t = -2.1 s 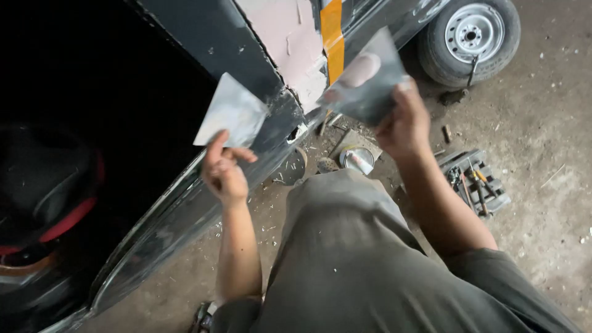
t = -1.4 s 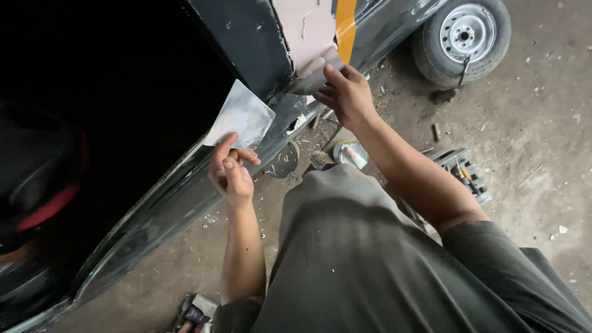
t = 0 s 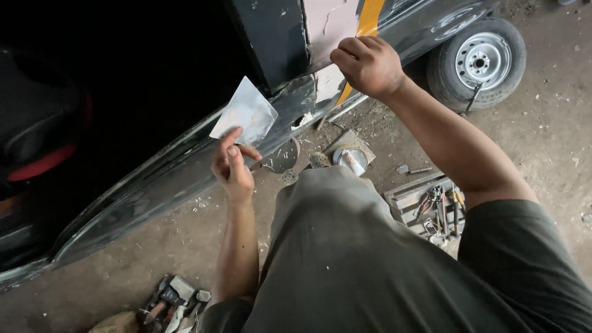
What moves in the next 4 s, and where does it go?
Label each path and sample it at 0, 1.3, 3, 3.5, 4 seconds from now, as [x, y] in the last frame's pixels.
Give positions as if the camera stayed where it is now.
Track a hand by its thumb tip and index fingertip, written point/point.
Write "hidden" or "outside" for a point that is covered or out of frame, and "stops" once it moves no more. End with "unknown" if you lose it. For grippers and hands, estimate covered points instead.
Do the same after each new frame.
metal filler spreader: [319, 67] [307, 48] hidden hidden [339, 4]
left hand: [231, 150]/[240, 132] [244, 147]/[247, 133] stops
right hand: [340, 60]/[336, 58] [329, 25]/[332, 29] unknown

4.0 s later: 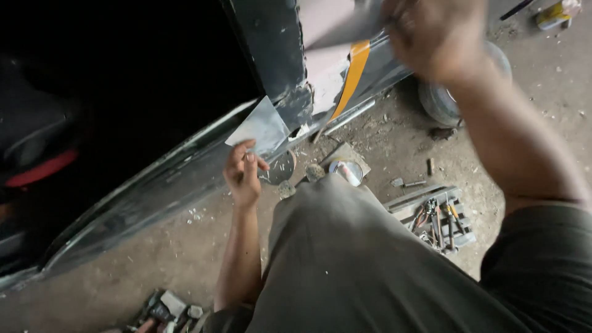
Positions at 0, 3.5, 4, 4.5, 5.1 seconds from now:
wide metal filler spreader: [260, 129] [270, 130] [272, 128] [278, 132] [295, 123]
metal filler spreader: [347, 30] hidden hidden hidden [402, 125]
left hand: [251, 154]/[252, 142] [260, 155]/[262, 142] [262, 153]/[265, 141] [278, 150]/[268, 143] [291, 142]/[277, 118]

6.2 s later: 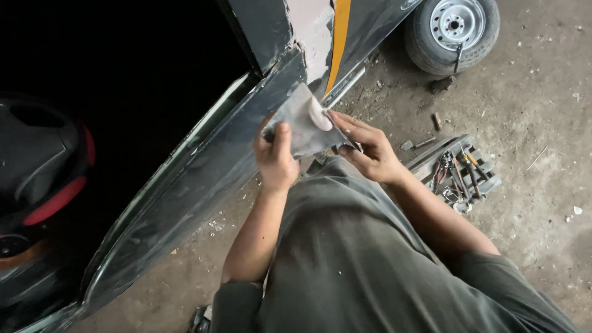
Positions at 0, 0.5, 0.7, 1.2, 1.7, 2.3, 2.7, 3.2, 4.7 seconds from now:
wide metal filler spreader: [302, 125] [300, 126] [293, 125] [284, 126] [304, 122] [270, 127] [274, 112] [302, 114] [314, 124]
metal filler spreader: [340, 131] [331, 126] [326, 133] [338, 116] [336, 129] [330, 127] [351, 93] [368, 87] [358, 110]
left hand: [285, 128]/[287, 117] [301, 139]/[300, 121] [286, 137]/[285, 120] [267, 137]/[268, 129] [294, 136]/[294, 118] [251, 138]/[242, 118] [249, 120]/[254, 109] [277, 121]/[279, 111] [300, 135]/[287, 119]
right hand: [344, 149]/[333, 117] [326, 165]/[315, 141] [325, 168]/[314, 147] [337, 147]/[328, 119] [328, 171]/[318, 147] [337, 147]/[328, 125] [348, 128]/[343, 101] [388, 111]/[368, 82] [372, 127]/[357, 108]

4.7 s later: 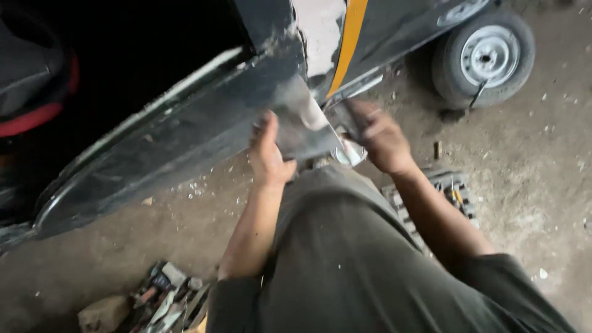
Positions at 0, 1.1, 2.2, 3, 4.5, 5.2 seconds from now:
wide metal filler spreader: [302, 120] [274, 90] [299, 127] [323, 112] [280, 144] [298, 150]
metal filler spreader: [345, 117] [384, 126] [332, 142] [354, 136] [385, 94] [395, 136]
left hand: [284, 127]/[277, 110] [270, 115]/[261, 106] [281, 128]/[288, 127] [304, 112]/[306, 102] [265, 155]/[259, 130] [284, 155]/[282, 145]
right hand: [354, 137]/[345, 116] [407, 139]/[406, 129] [336, 165]/[324, 139] [365, 161]/[350, 141] [423, 95]/[389, 84] [420, 133]/[400, 123]

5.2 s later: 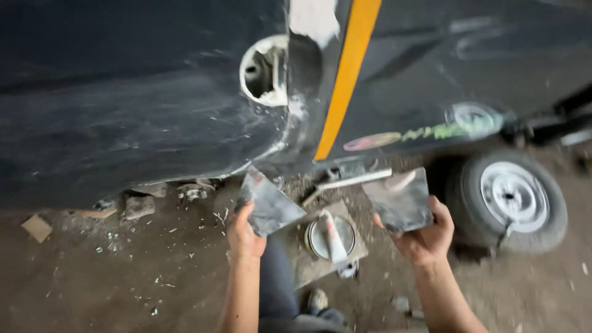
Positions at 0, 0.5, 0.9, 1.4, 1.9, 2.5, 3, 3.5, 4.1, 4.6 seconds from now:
wide metal filler spreader: [268, 203] [276, 229] [274, 227] [278, 225] [282, 223] [284, 213] [277, 160] [274, 129] [241, 152] [253, 156]
metal filler spreader: [400, 199] [398, 207] [429, 107] outside outside outside [347, 33] [332, 101] outside outside
left hand: [248, 205]/[248, 193] [259, 229]/[262, 220] [257, 227]/[264, 218] unknown
right hand: [435, 198]/[407, 183] [429, 206]/[404, 194] [447, 126]/[438, 92] outside outside [369, 9]/outside [371, 77]/[350, 49] [351, 142]/[326, 119] [364, 21]/[335, 7] [357, 3]/outside

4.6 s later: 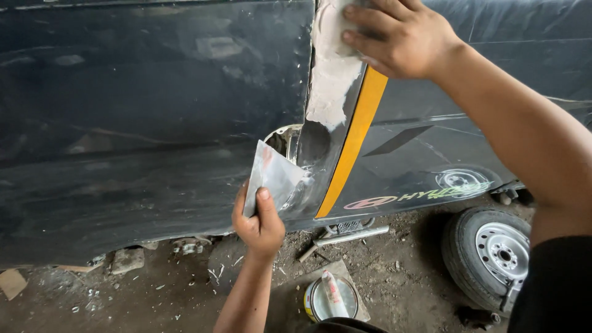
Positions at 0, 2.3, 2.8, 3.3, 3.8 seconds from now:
wide metal filler spreader: [274, 178] [285, 184] stops
metal filler spreader: [348, 28] hidden [304, 20] [316, 63] [299, 59]
left hand: [262, 190]/[260, 176] [261, 182]/[266, 172] [269, 184]/[274, 177] [272, 183]/[278, 174] [268, 180]/[274, 173]

